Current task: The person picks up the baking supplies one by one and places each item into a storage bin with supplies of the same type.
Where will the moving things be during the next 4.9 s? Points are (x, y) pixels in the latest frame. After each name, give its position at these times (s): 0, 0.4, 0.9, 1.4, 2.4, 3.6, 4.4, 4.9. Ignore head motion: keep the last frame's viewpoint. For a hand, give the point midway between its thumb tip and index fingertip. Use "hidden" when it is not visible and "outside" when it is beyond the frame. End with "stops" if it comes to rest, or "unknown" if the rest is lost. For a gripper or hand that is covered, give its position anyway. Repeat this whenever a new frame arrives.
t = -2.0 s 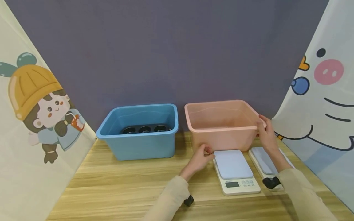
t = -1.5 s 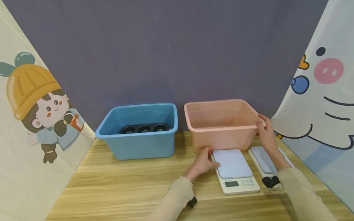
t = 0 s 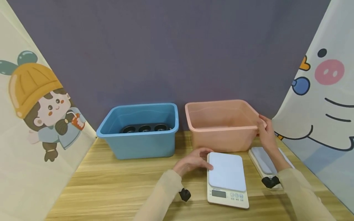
white digital kitchen scale: (227, 178) (225, 174) (225, 162) (224, 155) (222, 112) (217, 116) (213, 120) (213, 125)
left hand: (216, 162) (215, 157) (213, 146) (213, 138) (206, 99) (208, 104) (206, 110) (215, 109)

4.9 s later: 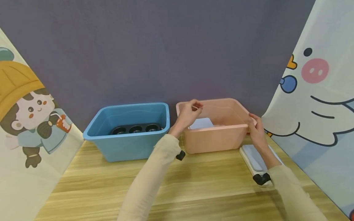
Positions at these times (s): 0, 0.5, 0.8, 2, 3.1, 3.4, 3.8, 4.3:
white digital kitchen scale: (260, 164) (260, 164) (260, 164) (260, 164) (262, 166) (255, 170) (245, 173) (236, 174)
left hand: (206, 108) (224, 117) (230, 121) (255, 148) (249, 157) (242, 158) (234, 164) (223, 167)

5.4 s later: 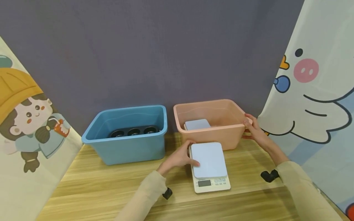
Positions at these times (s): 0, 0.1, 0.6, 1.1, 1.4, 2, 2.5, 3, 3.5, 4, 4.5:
white digital kitchen scale: (210, 166) (208, 166) (203, 159) (206, 156) (208, 150) (202, 121) (200, 107) (202, 108) (204, 118) (202, 121) (201, 124)
left hand: (200, 155) (199, 154) (197, 147) (198, 143) (198, 137) (191, 108) (189, 94) (192, 97) (196, 106) (195, 107) (192, 109)

